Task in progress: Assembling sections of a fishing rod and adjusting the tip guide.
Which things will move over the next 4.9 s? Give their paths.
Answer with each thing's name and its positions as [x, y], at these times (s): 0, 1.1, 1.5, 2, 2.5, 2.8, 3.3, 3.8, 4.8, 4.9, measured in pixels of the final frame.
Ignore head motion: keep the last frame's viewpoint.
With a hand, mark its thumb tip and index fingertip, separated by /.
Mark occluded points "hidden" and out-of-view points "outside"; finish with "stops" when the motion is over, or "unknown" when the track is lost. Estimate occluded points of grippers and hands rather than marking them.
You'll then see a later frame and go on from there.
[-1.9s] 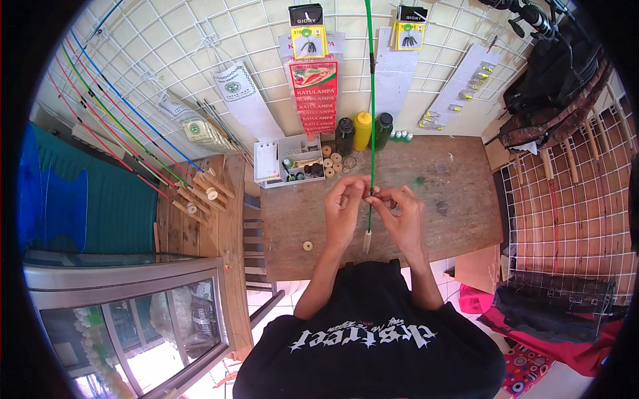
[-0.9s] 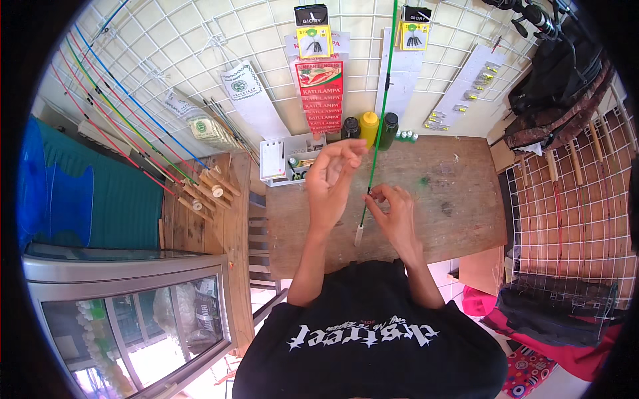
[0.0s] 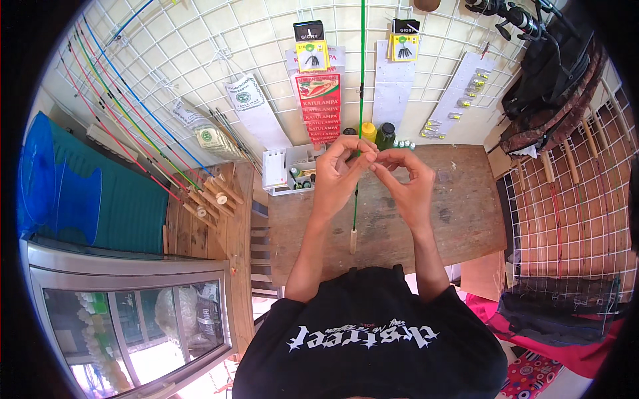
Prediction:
green fishing rod with wooden handle: [360, 128] [384, 130] stops
left hand: [373, 157]/[369, 152] [379, 158]/[372, 136] [383, 168]/[380, 150] [381, 168]/[376, 151] [381, 168]/[378, 153] [382, 168]/[381, 154] [381, 168]/[379, 153] [385, 162]/[387, 154] [386, 160]/[389, 144] [385, 159]/[390, 142]
right hand: [375, 168]/[380, 156] [396, 162]/[401, 151] [403, 163]/[407, 153] [400, 167]/[414, 160] [394, 175]/[405, 174] [396, 170]/[404, 170] [403, 166]/[410, 168] [397, 166]/[406, 164] [398, 159]/[408, 154] [400, 160]/[408, 153]

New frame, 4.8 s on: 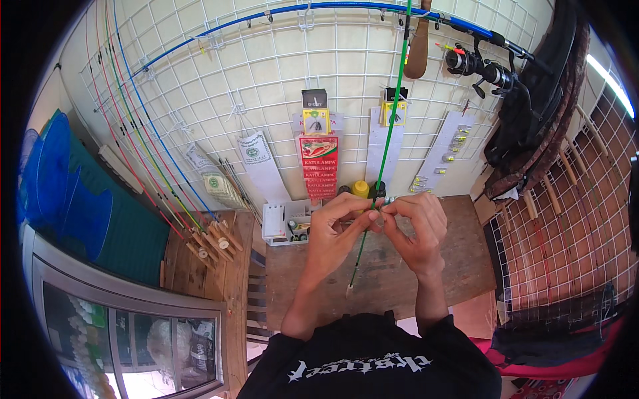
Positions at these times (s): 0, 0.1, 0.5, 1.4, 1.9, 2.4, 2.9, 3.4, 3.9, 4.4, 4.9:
green fishing rod with wooden handle: [378, 189] [378, 189] [381, 188] [384, 188] [385, 187] [387, 187] [391, 188] [393, 191] [385, 181] [400, 197] [379, 233]
left hand: [376, 215]/[378, 201] [375, 214]/[379, 200] [377, 214]/[380, 199] [379, 216]/[383, 201] [380, 217]/[381, 209] [382, 217]/[384, 205] [385, 218]/[387, 208] [387, 223]/[390, 215] [382, 207]/[386, 198] [388, 207]/[394, 193] [361, 245]/[368, 231]
right hand: [386, 214]/[394, 209] [388, 215]/[394, 208] [391, 213]/[395, 206] [396, 208]/[400, 204] [396, 204]/[400, 199] [391, 200]/[389, 187] [392, 199]/[383, 185] [403, 195]/[402, 189] [506, 93]/[496, 88] [501, 167]/[491, 161] [472, 212]/[465, 206]

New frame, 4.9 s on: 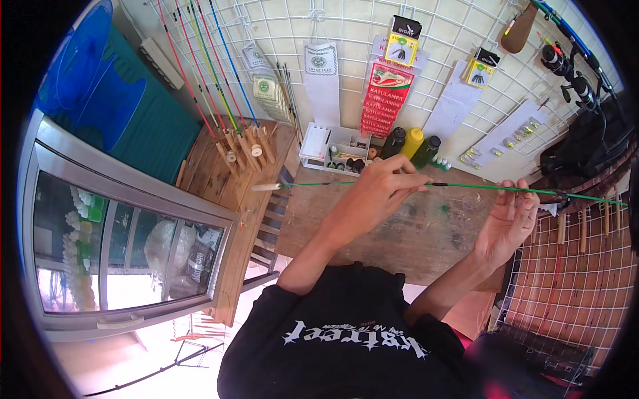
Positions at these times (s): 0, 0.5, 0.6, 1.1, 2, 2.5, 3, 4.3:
green fishing rod with wooden handle: [435, 185] [398, 193] [401, 194] [451, 190] [463, 173] [460, 175] [463, 183] [457, 183]
left hand: [413, 190]/[425, 178] [375, 200]/[382, 189] [373, 200]/[378, 190] [448, 193]/[453, 175] [450, 179]/[452, 170] [451, 179]/[451, 170] [449, 186]/[451, 180] [446, 188]/[450, 179]
right hand: [529, 203]/[524, 194] [489, 198]/[485, 193] [483, 197]/[479, 193] [470, 194]/[466, 190] [466, 183]/[462, 178] [463, 187]/[462, 189] [466, 196]/[467, 201] [479, 191]/[474, 187]

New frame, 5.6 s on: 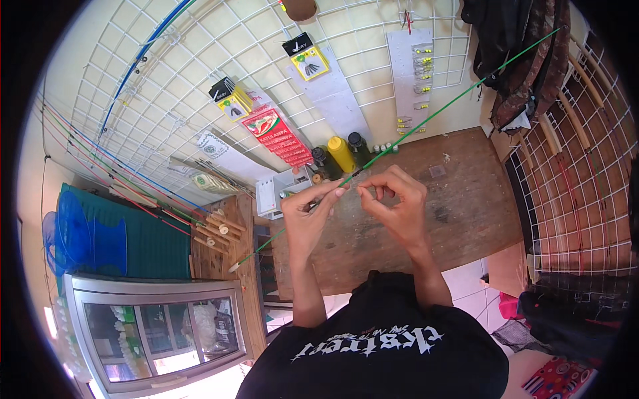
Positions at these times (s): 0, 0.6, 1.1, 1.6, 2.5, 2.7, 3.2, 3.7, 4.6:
right hand: [365, 193]/[368, 186] [370, 184]/[373, 177] [368, 189]/[372, 182] [364, 191]/[366, 186] [369, 183]/[372, 178] [367, 182]/[370, 179] [362, 177]/[364, 171] [369, 180]/[371, 175] [382, 169]/[380, 165]

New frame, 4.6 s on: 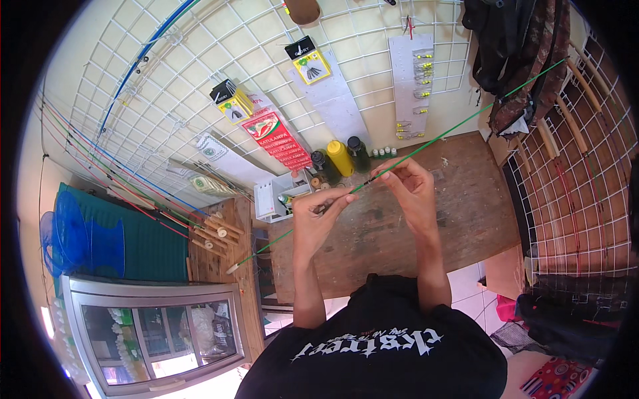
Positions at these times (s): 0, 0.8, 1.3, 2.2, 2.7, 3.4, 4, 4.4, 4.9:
green fishing rod with wooden handle: [360, 187] [363, 188] [362, 188] [363, 184] [364, 191] [370, 210] [369, 212] stops
left hand: [350, 197]/[351, 189] [351, 197]/[355, 188] [351, 196]/[354, 188] [351, 195]/[353, 188] [348, 204]/[350, 194] [348, 220]/[351, 212] [349, 223]/[352, 213] unknown
right hand: [383, 174]/[381, 170] [385, 184]/[380, 183] [387, 174]/[375, 174] [490, 138]/[485, 139] [488, 145]/[489, 136] [490, 171]/[499, 171] [492, 175]/[504, 177] stops

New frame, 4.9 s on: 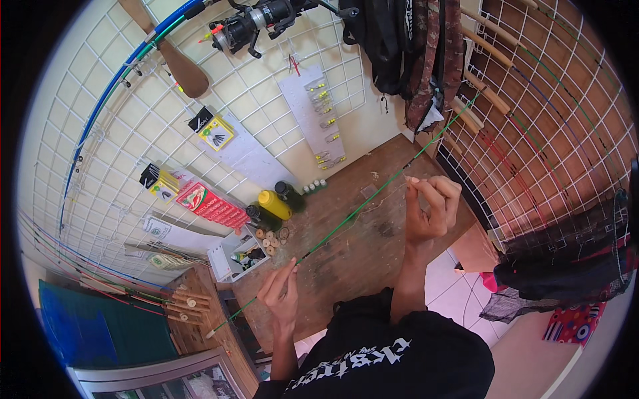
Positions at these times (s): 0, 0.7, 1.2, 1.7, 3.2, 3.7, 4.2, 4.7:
green fishing rod with wooden handle: [307, 255] [308, 257] [308, 258] [306, 256] [313, 257] [314, 261] [318, 264] [312, 261]
left hand: [292, 269]/[291, 259] [293, 271]/[292, 261] [293, 271]/[293, 262] [292, 270]/[290, 260] [298, 272]/[297, 263] [300, 273]/[300, 265] [304, 275]/[305, 265] [297, 274]/[297, 265]
right hand: [408, 181]/[418, 179] [412, 180]/[421, 179] [412, 180]/[422, 179] [414, 178]/[422, 176] [412, 178]/[425, 170] [406, 179]/[408, 157] [408, 182]/[412, 170] [429, 177]/[428, 164]

